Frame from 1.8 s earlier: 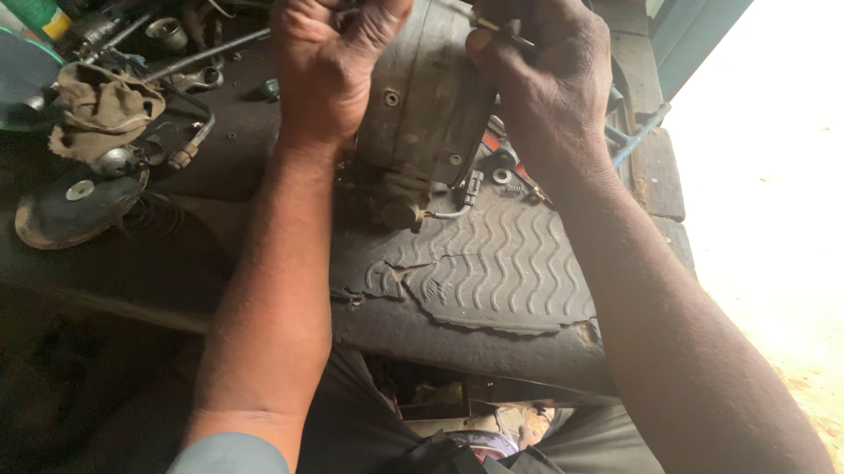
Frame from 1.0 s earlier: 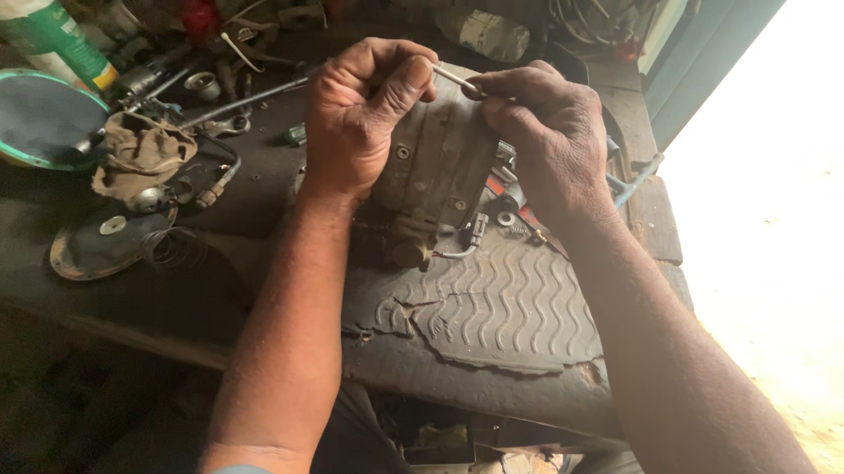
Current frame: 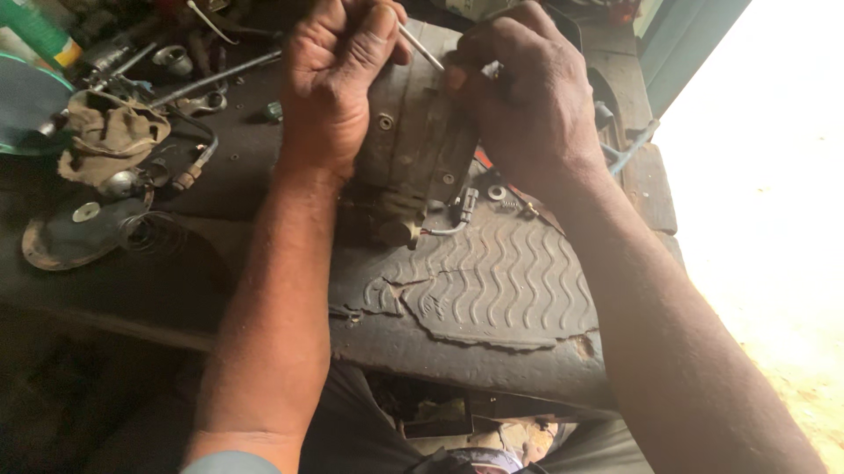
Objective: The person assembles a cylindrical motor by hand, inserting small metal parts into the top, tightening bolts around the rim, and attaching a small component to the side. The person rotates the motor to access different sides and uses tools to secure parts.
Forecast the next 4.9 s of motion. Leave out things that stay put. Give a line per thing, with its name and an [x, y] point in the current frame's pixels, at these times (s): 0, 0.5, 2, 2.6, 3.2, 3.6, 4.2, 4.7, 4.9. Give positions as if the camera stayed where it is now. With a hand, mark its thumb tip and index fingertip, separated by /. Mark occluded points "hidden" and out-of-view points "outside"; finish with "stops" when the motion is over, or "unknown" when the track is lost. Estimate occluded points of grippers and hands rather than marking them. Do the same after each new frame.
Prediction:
grey cylindrical motor housing: [417, 129] [385, 110] [380, 109] [406, 118] [421, 121] [405, 114] [382, 114] stops
long thin metal bolt: [426, 54] hidden [465, 153] hidden hidden hidden hidden hidden hidden
left hand: [385, 11]/[398, 23] outside/[343, 30] [321, 10]/[333, 30] [361, 15]/[358, 35] [343, 37]/[350, 59] [324, 154]/[320, 167] [325, 158]/[324, 162] [328, 169]/[328, 145] [326, 171]/[326, 146]
right hand: [449, 83]/[458, 64] [561, 86]/[547, 84] [645, 67]/[604, 39] [548, 42]/[513, 15] [484, 66]/[453, 59] [426, 55]/[431, 43] [399, 59]/[412, 41] [390, 61]/[408, 43] [389, 61]/[405, 43]

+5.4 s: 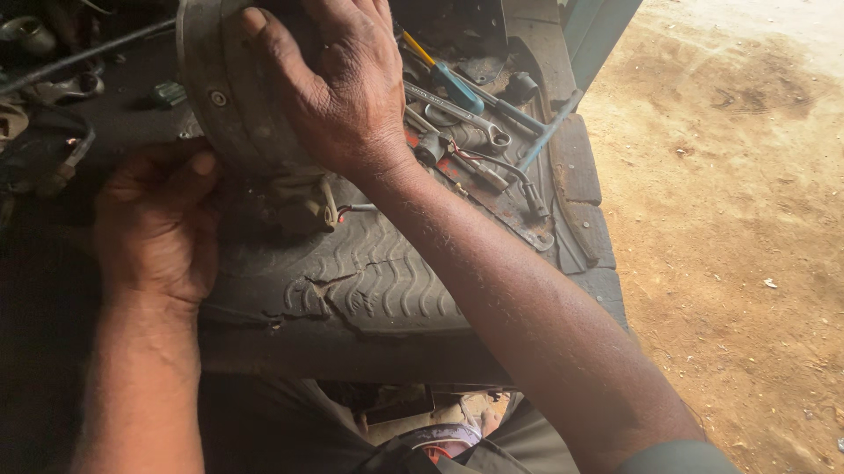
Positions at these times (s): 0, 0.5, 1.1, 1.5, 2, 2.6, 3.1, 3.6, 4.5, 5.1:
grey cylindrical motor housing: [264, 87] [264, 88] [268, 89] [265, 91] [269, 90] [264, 87] [259, 88] [257, 87] [272, 117] [254, 103]
left hand: [208, 162]/[198, 141] [200, 160]/[200, 151] [204, 176]/[185, 148] [198, 144]/[210, 145] [197, 147]/[218, 139] [198, 143]/[218, 137] [196, 150]/[211, 142] [200, 155]/[204, 145] [164, 11]/[222, 20] [167, 28]/[231, 29]
right hand: [253, 19]/outside [257, 20]/outside [263, 23]/[277, 0] [263, 25]/outside [264, 21]/[278, 0] [259, 20]/outside [254, 18]/outside [243, 11]/outside [147, 36]/[171, 0] outside

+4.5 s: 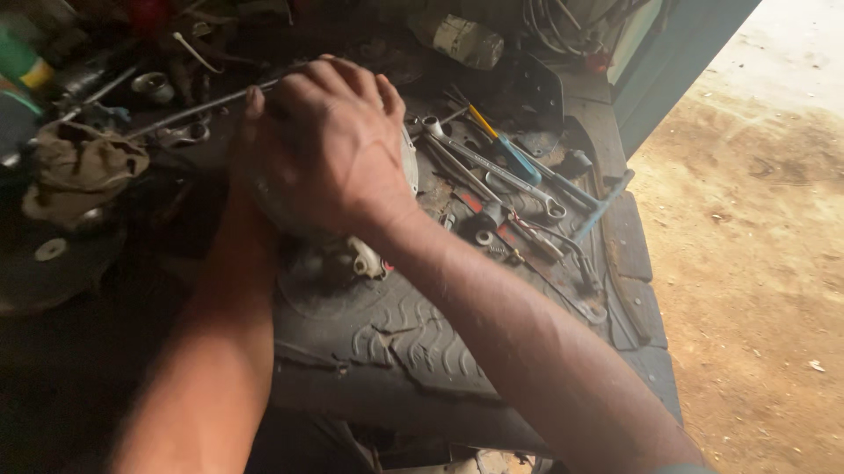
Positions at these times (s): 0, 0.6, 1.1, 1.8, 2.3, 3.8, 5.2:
grey cylindrical motor housing: [336, 178] [315, 159] [309, 161] [317, 165] [313, 164] [306, 157] [271, 141]
long thin metal bolt: hidden hidden hidden hidden [543, 67] [496, 120] hidden
left hand: [252, 84]/[297, 89] [250, 96]/[303, 97] [245, 96]/[299, 98] [253, 97]/[299, 97] [240, 95]/[273, 97] [224, 114]/[246, 112] [153, 78]/[176, 85]
right hand: [256, 124]/[276, 94] [440, 61]/[456, 60] [486, 133]/[476, 121] [484, 95]/[490, 82] [531, 126]/[533, 86] [511, 137]/[503, 136] [491, 160]/[484, 154]

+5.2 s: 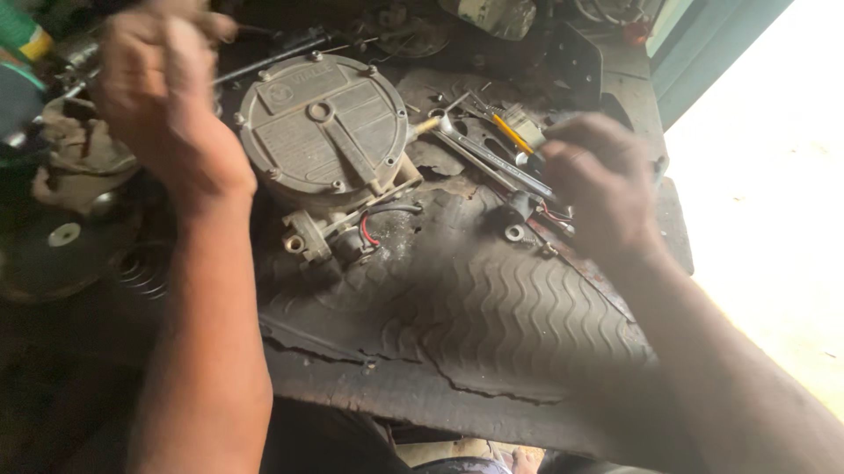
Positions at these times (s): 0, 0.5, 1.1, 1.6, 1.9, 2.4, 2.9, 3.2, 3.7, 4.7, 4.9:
long thin metal bolt: hidden [465, 189] [442, 201] [433, 220] [434, 230] [430, 236] [428, 239] [442, 260] [548, 157] stops
left hand: [191, 46]/[215, 54] [443, 193]/[448, 160] [449, 173]/[399, 183] [456, 195]/[402, 198] [453, 197]/[400, 200] [450, 197]/[394, 201] [450, 199]/[398, 200] [452, 189]/[413, 182] [481, 213]/[489, 183] [468, 197]/[480, 175] [474, 194]/[479, 162]
right hand: [550, 154]/[541, 145] [497, 195]/[487, 195] [447, 214]/[451, 218] [430, 234]/[430, 244] [423, 250]/[445, 248] [422, 255]/[440, 254] [425, 253]/[427, 253] [429, 237]/[443, 232] [554, 135]/[555, 135] [525, 170]/[535, 158] [552, 157]/[559, 144]

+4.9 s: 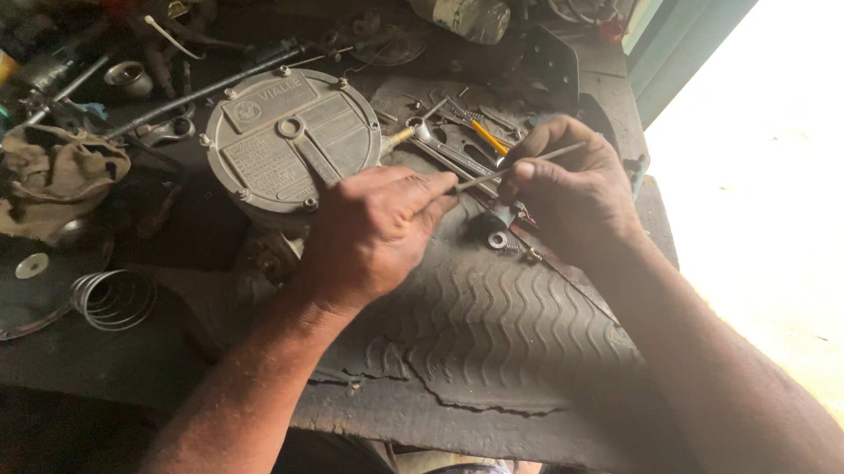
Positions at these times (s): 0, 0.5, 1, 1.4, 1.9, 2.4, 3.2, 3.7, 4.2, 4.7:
grey cylindrical motor housing: [294, 147] [294, 147] [294, 147] [294, 147] [294, 147] [294, 147] [295, 155] [308, 153] [344, 166] [351, 155]
long thin metal bolt: [517, 169] [425, 168] [426, 184] [460, 231] [418, 163] [375, 94] [368, 116] hidden hidden hidden
left hand: [451, 206]/[453, 174] [383, 149]/[396, 129] [374, 163]/[393, 142] [431, 209]/[438, 186] [158, 67]/[174, 64] [192, 79]/[202, 70] [220, 106]/[238, 104] [243, 113]/[261, 110] [247, 83]/[266, 75] [332, 137]/[344, 144]
right hand: [526, 166]/[533, 153] [478, 208]/[487, 199] [470, 214]/[475, 212] [457, 221]/[460, 206] [473, 63]/[471, 44] [384, 45]/outside [418, 58]/[397, 27] [398, 117]/[390, 102] [458, 170]/[470, 157] [451, 170]/[458, 158]

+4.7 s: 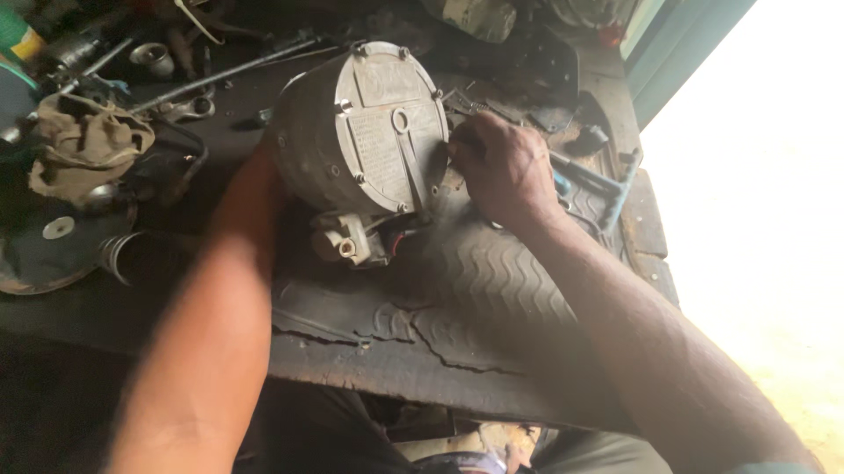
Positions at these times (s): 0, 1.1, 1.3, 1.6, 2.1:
grey cylindrical motor housing: [363, 134] [363, 139] [383, 151] [394, 153] [381, 148]
left hand: [343, 124]/[355, 131] [352, 122]/[365, 131] [351, 115]/[365, 125] [352, 109]/[367, 117] [381, 126]/[392, 135]
right hand: [454, 151]/[462, 141] [460, 152]/[467, 142] [474, 163]/[485, 158] [478, 163]/[491, 153] [470, 162]/[479, 152]

